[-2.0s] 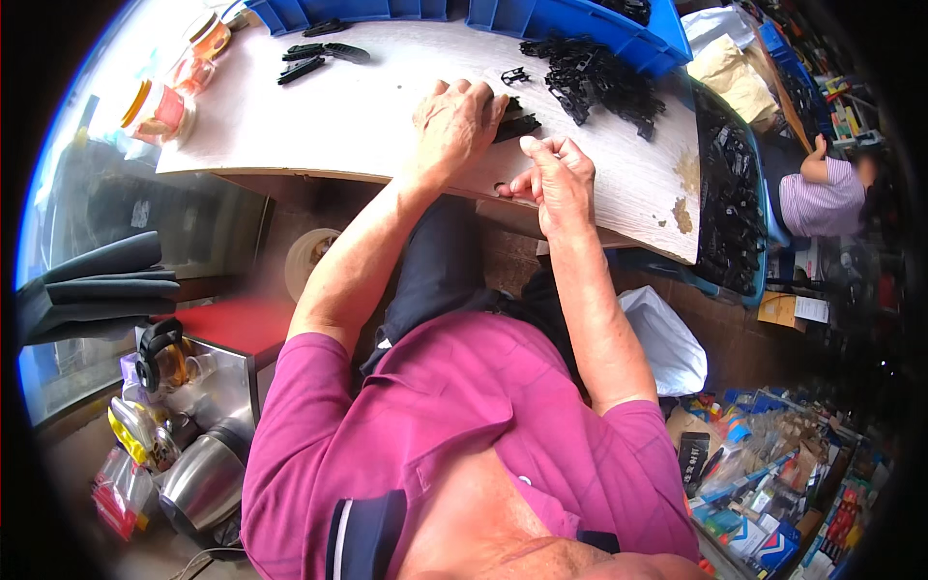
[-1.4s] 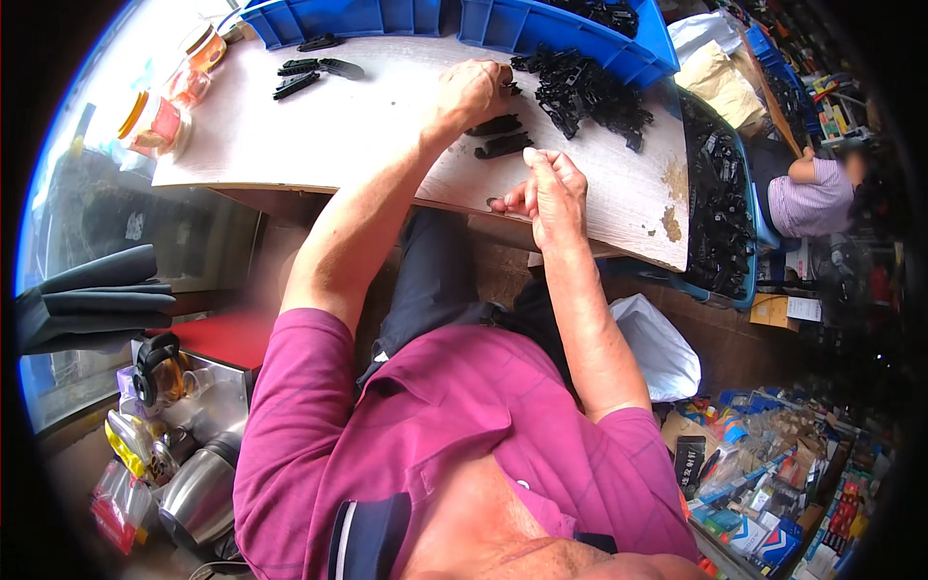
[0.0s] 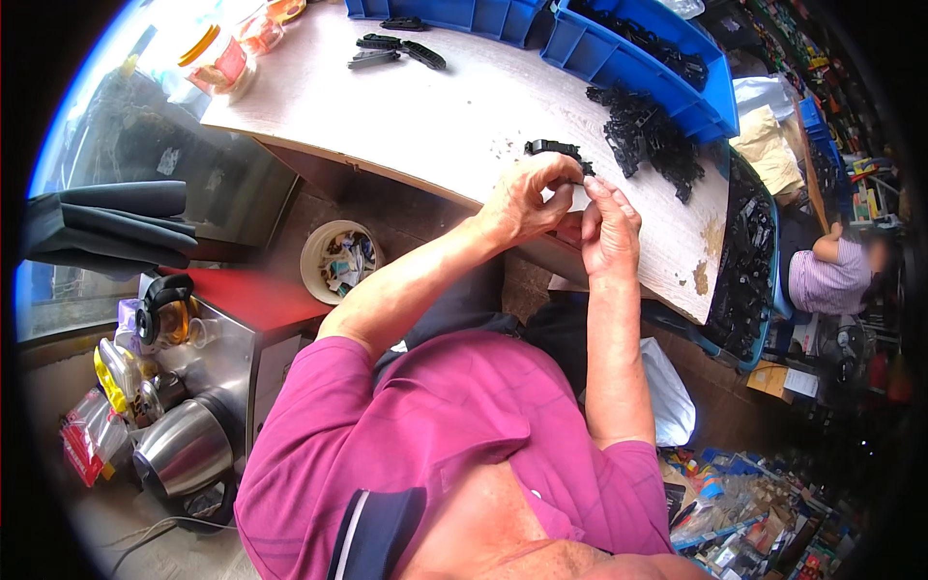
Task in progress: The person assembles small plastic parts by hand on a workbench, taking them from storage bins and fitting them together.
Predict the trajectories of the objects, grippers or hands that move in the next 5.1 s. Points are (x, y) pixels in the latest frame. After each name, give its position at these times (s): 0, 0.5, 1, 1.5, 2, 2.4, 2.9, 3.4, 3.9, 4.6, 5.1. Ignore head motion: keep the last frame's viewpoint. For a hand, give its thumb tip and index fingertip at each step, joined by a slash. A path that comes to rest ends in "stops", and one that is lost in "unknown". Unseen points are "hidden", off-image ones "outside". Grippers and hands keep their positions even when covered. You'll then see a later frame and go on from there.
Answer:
black plastic housing: (423, 54) (423, 54) (445, 60) (464, 66) (456, 89) (478, 114) (553, 178) (555, 187) (552, 183) (534, 134) (537, 139)
left hand: (569, 186)/(579, 175) (564, 186)/(574, 178) (460, 85)/(472, 58) (461, 72)/(461, 55) (451, 98)/(443, 81) (478, 123)/(473, 106) (548, 194)/(554, 176) (551, 201)/(557, 179) (561, 188)/(560, 178) (540, 130)/(530, 124) (545, 137)/(537, 129)
right hand: (593, 180)/(592, 180) (586, 176)/(585, 182) (592, 182)/(590, 188) (593, 179)/(591, 185) (590, 180)/(588, 186) (598, 182)/(594, 188) (603, 182)/(600, 190) (595, 183)/(595, 192) (577, 179)/(580, 191) (641, 193)/(640, 198) (683, 193)/(687, 201)

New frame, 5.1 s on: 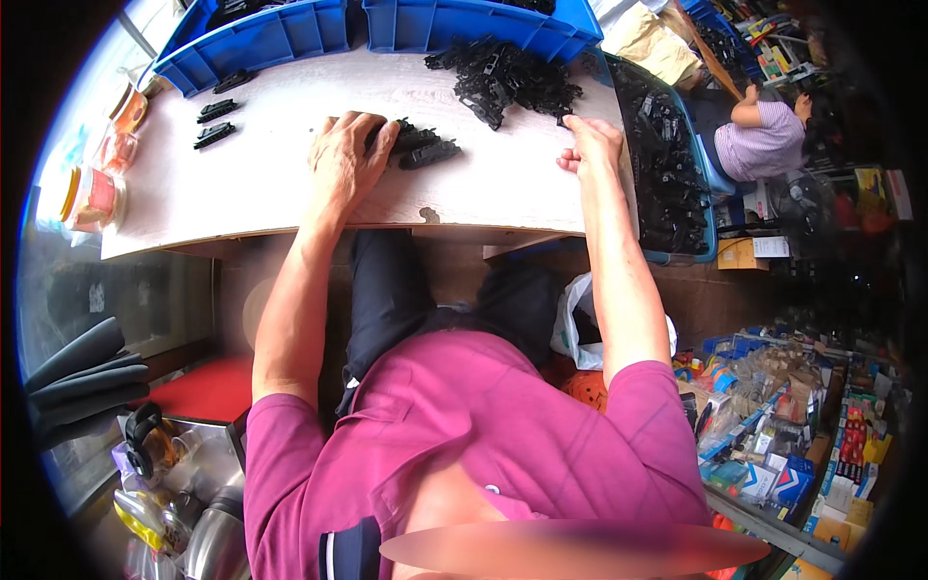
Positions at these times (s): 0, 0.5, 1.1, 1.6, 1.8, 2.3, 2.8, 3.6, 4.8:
black plastic housing: (215, 135) (215, 135) (215, 135) (215, 135) (215, 135) (215, 135) (215, 135) (226, 129) (439, 181)
small black plastic clip: (564, 119) (559, 127) (565, 143) (561, 147) (534, 161) (500, 158) (508, 174) (480, 181) (463, 174)
left hand: (394, 128)/(385, 123) (386, 128)/(380, 123) (385, 125)/(377, 122) (462, 162)/(461, 138) (524, 164)/(520, 132) (499, 156)/(497, 144) (502, 161)/(494, 139) (216, 123)/(207, 124) (439, 200)/(438, 177)
right hand: (566, 118)/(574, 124) (559, 128)/(568, 130) (559, 128)/(565, 129) (565, 130)/(569, 133) (536, 143)/(536, 143) (519, 162)/(518, 167) (514, 164)/(514, 161) (500, 171)/(500, 179) (480, 163)/(481, 173)

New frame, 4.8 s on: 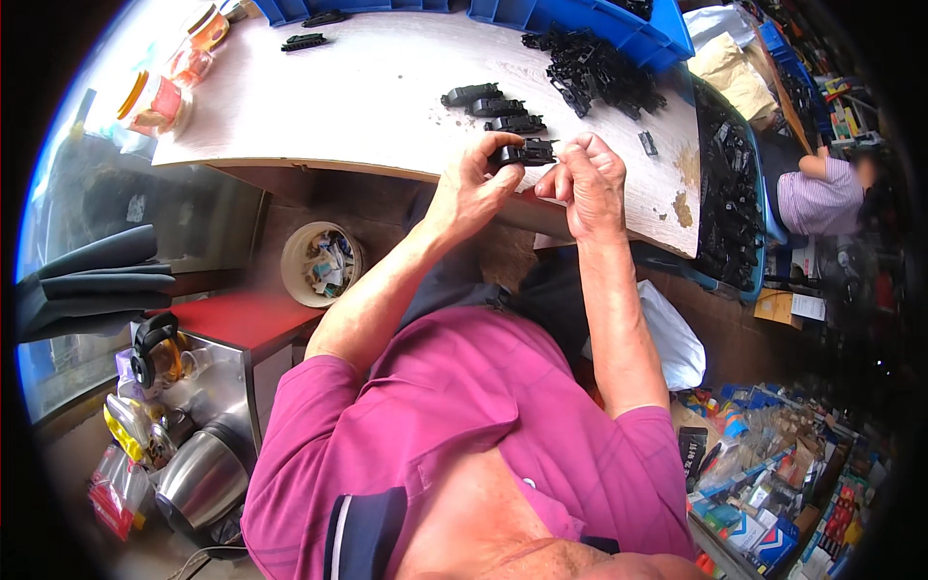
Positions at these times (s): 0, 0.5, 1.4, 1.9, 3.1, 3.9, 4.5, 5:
black plastic housing: (519, 154) (521, 160) (428, 77) (428, 80) (456, 86) stops
black plastic housing: (303, 42) (303, 42) (303, 42) (303, 42) (299, 42) (333, 54) (508, 148) (505, 150)
small black plastic clip: (648, 144) (648, 144) (648, 144) (644, 138) (538, 154) (538, 153) (533, 148) hidden
left hand: (517, 170)/(519, 149) (516, 173)/(523, 149) (430, 75)/(426, 76) (446, 68)/(439, 63) (345, 38)/(330, 30) (340, 65)/(331, 55) (508, 163)/(512, 143) (515, 152)/(514, 147)
right hand: (564, 144)/(563, 154) (556, 151)/(562, 163) (591, 145)/(595, 149) (642, 146)/(648, 150) (559, 152)/(559, 159) (561, 149)/(558, 158) (548, 142)/(554, 152) (528, 150)/(534, 160)

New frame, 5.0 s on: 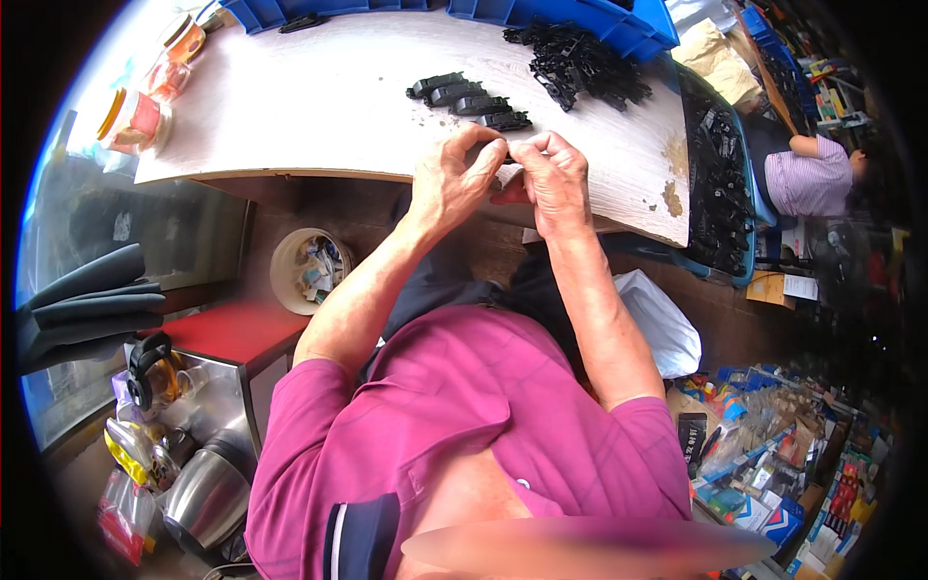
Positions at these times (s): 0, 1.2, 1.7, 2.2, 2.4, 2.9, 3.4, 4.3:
black plastic housing: (490, 148) (390, 95) stops
black plastic housing: (302, 23) (302, 23) (302, 23) (302, 23) (302, 23) (314, 21) (310, 45) (511, 155)
small black plastic clip: hidden (611, 104) (613, 127) (574, 156) (566, 163) (559, 161) (561, 162) (541, 149)
left hand: (500, 149)/(499, 145) (391, 102)/(378, 87) (393, 113)/(392, 101) (567, 145)/(569, 152) (556, 152)/(552, 147) (333, 18)/(307, 13) (310, 57)/(301, 46) (509, 171)/(515, 145)
right hand: (513, 147)/(520, 156) (614, 108)/(620, 111) (631, 129)/(630, 137) (593, 155)/(588, 156) (581, 159)/(578, 160) (578, 157)/(577, 152) (582, 153)/(579, 161) (562, 143)/(559, 146)

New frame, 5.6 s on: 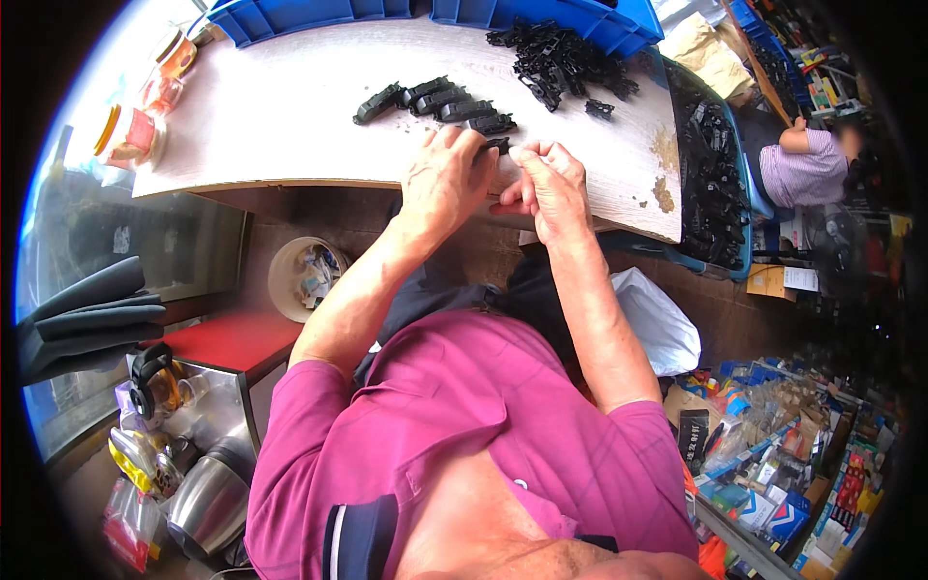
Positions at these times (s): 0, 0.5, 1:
black plastic housing: (439, 100) (439, 100) (460, 93)
black plastic housing: (425, 91) (425, 91) (450, 83)
left hand: (493, 153)/(482, 142) (464, 138)/(444, 101) (467, 125)/(452, 77)
right hand: (518, 151)/(521, 155) (549, 144)/(550, 150) (623, 132)/(617, 136)

